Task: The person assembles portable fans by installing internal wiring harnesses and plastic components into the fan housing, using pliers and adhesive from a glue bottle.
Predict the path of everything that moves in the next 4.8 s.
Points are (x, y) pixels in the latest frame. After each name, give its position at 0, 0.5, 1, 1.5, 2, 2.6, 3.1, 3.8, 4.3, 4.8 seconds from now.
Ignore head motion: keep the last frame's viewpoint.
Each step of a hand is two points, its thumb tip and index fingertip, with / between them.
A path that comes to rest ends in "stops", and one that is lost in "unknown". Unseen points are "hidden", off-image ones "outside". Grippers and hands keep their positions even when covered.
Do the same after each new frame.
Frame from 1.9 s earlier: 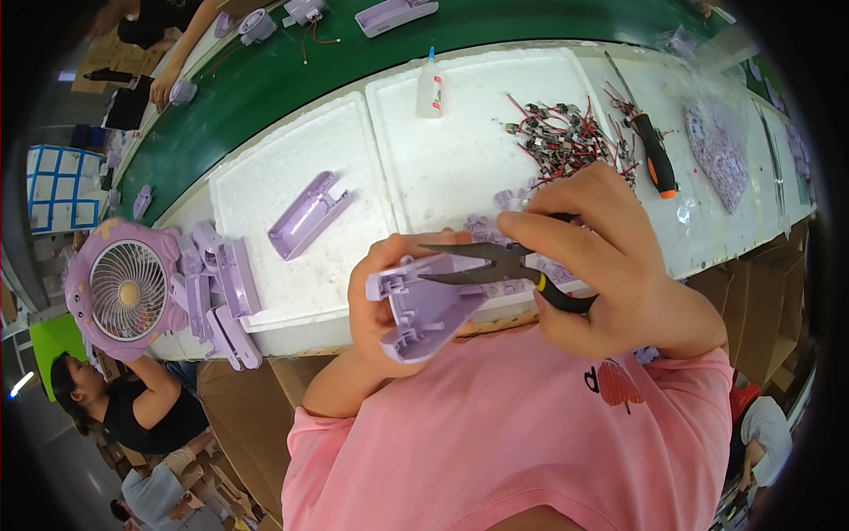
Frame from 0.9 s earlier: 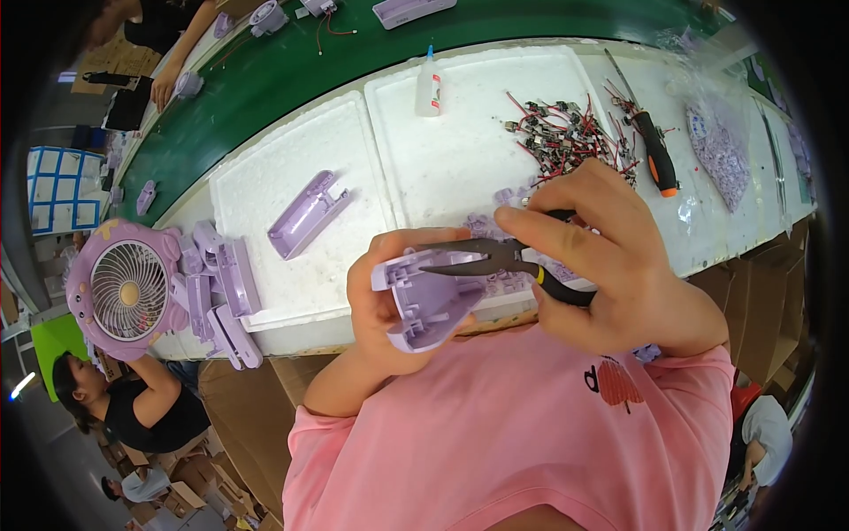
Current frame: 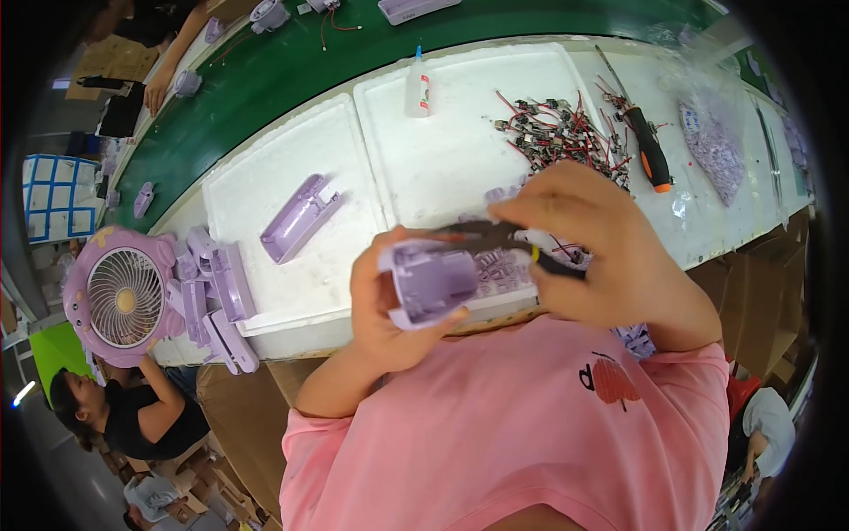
purple fan handle housing: (428, 283) (389, 279) (412, 280) (424, 276) (408, 254) (374, 239) (389, 240) (379, 240) (374, 250) (390, 259)
black needle-nose pliers: (501, 236) (619, 105) (623, 111) stops
left hand: (459, 314)/(389, 227) (347, 276)/(402, 216) (353, 260)/(430, 231) (392, 267)/(443, 218) (395, 249)/(431, 211) (379, 261)/(393, 229) (378, 256)/(400, 228) (346, 255)/(390, 213) (329, 245)/(393, 228) (347, 257)/(392, 235)
right hand: (554, 256)/(516, 199) (615, 107)/(616, 81) (472, 206)/(430, 182) (464, 217)/(445, 211) (461, 201)/(448, 186) (508, 199)/(508, 193) (475, 219)/(482, 211) (444, 229)/(451, 213) (481, 270)/(458, 263) (497, 281)/(495, 264)

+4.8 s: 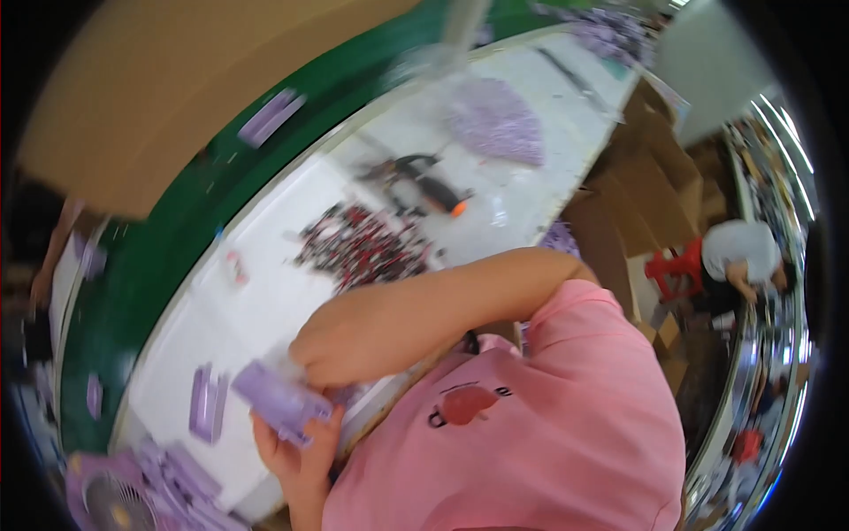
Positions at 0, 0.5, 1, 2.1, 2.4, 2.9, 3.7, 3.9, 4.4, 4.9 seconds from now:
purple fan handle housing: (281, 401) (271, 421) (284, 436) (251, 398) (236, 401) (236, 414) (237, 416) (234, 418) (235, 414) (263, 415)
glue bottle with blue tip: (232, 263) (232, 263) (232, 263) (232, 263) (239, 268) (268, 343) (278, 367) (276, 367) (274, 365) (238, 250)
left hand: (250, 415)/(274, 383) (299, 434)/(263, 378) (338, 436)/(265, 386) (266, 418)/(262, 376) (228, 422)/(241, 375) (225, 441)/(246, 383) (225, 442)/(237, 378) (227, 445)/(246, 383) (227, 440)/(236, 376) (292, 428)/(242, 386)
right hand: (343, 387)/(337, 374) (306, 379)/(293, 378) (302, 386)/(281, 376) (283, 372)/(281, 358) (248, 259)/(230, 257) (245, 387)/(248, 376) (265, 415)/(262, 407) (265, 414)/(262, 406) (266, 404)/(263, 395) (247, 234)/(220, 235)

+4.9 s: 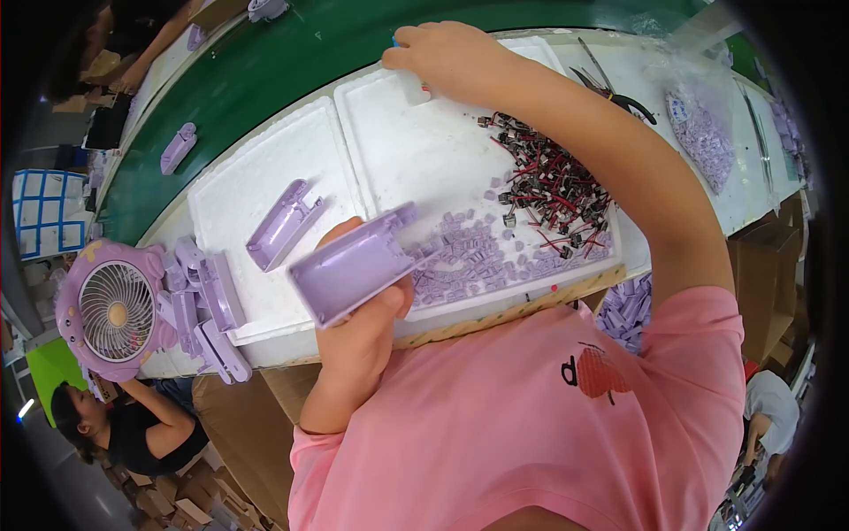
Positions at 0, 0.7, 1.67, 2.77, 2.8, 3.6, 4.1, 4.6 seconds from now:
purple fan handle housing: (358, 264) (375, 261) (373, 249) (360, 272) (362, 272) (347, 283) (340, 289) (334, 294)
glue bottle with blue tip: (413, 80) (380, 85) stops
red and black wiring harness: hidden (504, 225) hidden (422, 185) (426, 183) (414, 188) (413, 186) (400, 185)
left hand: (389, 295)/(347, 221) (321, 320)/(352, 214) (417, 249)/(414, 235) (348, 254)/(381, 195) (349, 255)/(381, 196) (373, 256)/(391, 194) unknown
right hand: (423, 72)/(392, 59) (521, 223)/(517, 214) (413, 252)/(422, 238) (445, 190)/(437, 181) (442, 188)/(435, 180) (439, 193)/(441, 192) (441, 193)/(445, 195) (424, 187)/(424, 182)

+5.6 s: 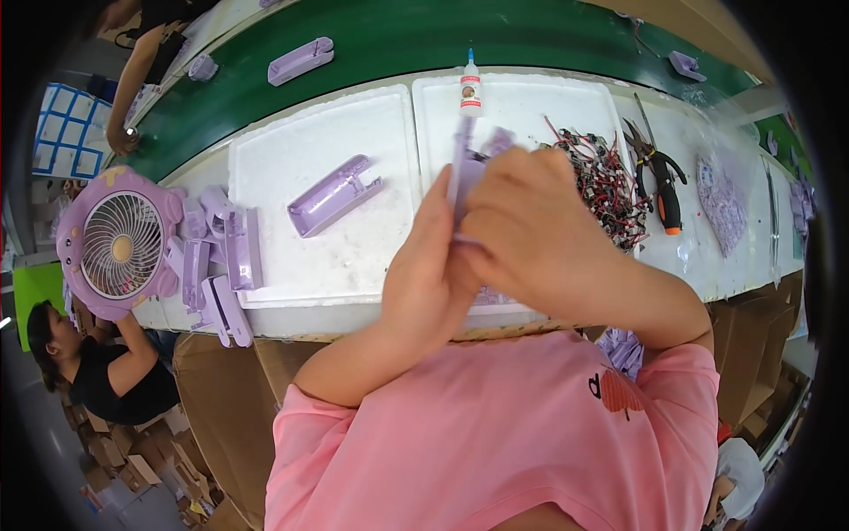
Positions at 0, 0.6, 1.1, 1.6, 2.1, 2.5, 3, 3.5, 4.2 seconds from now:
purple fan handle housing: (470, 179) (549, 36) (576, 45) stops
purple fan handle housing: (334, 196) (346, 194) (391, 241) (425, 264) (448, 260) (453, 261) (472, 261) (480, 264) (442, 249)
small purple plastic button: hidden hidden hidden (500, 217) (481, 226) (489, 224) (478, 240) (478, 247) hidden
left hand: (423, 203)/(450, 166) (353, 210)/(329, 180) (404, 220)/(401, 204) (381, 212)/(453, 203) (399, 219)/(458, 206) (410, 224)/(466, 209) (490, 302)/(460, 213) (503, 309)/(470, 219) (455, 269)/(432, 200)
right hand: (478, 253)/(479, 232) (554, 53)/(557, 43) (528, 231)/(522, 220) (512, 224)/(516, 216) (507, 238)/(497, 225) (509, 237)/(503, 224) (494, 250)/(497, 234) (489, 252)/(496, 226) (459, 182)/(474, 175)

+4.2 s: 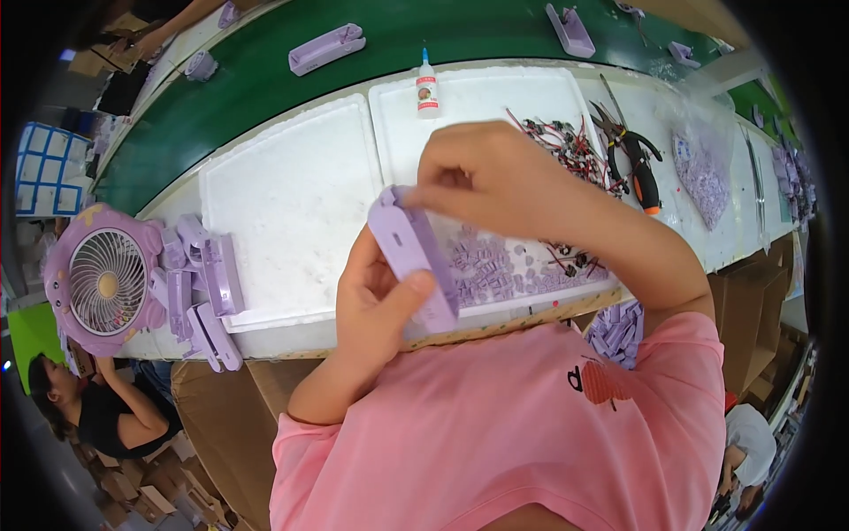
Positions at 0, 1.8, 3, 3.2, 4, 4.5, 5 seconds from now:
purple fan handle housing: (413, 258) hidden (381, 284) (397, 281) (395, 270) (402, 288) (387, 248)
glue bottle with blue tip: (427, 89) (531, 218) (440, 90) stops
small purple plastic insert: hidden hidden hidden hidden (458, 229) (443, 253) (430, 239)
right hand: (422, 188)/(439, 179) (465, 244)/(451, 217) (489, 159)/(480, 144) (514, 216)/(520, 206) (478, 234)/(479, 223) (458, 254)/(465, 241) (448, 221)/(461, 208)

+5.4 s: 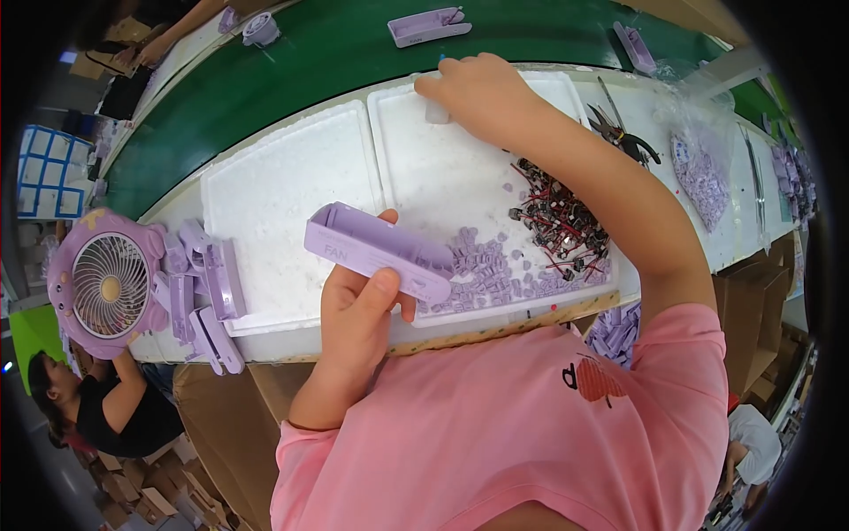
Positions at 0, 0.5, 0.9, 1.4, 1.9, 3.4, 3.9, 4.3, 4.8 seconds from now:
purple fan handle housing: (378, 252) (370, 262) (367, 262) (376, 264) (365, 253) (404, 258) (413, 259) (417, 252) (414, 250)
glue bottle with blue tip: (438, 101) (506, 206) (501, 216) (448, 107) (499, 126) stops
red and black wiring harness: hidden hidden hidden hidden (518, 212) (424, 216) (423, 218) (414, 215) hidden
left hand: (383, 268)/(389, 219) (361, 289)/(389, 217) (359, 290)/(387, 217) (393, 292)/(366, 223) (403, 277)/(362, 211) (449, 311)/(386, 224) (463, 306)/(396, 228) (400, 254)/(393, 215) (397, 245)/(398, 214)
right hand: (449, 101)/(431, 88) (447, 238)/(445, 231) (435, 266)/(439, 251) (449, 105)/(430, 86) (523, 215)/(529, 202) (449, 217)/(443, 212) (444, 221)/(438, 218) (434, 218)/(436, 215) (429, 221)/(427, 218)

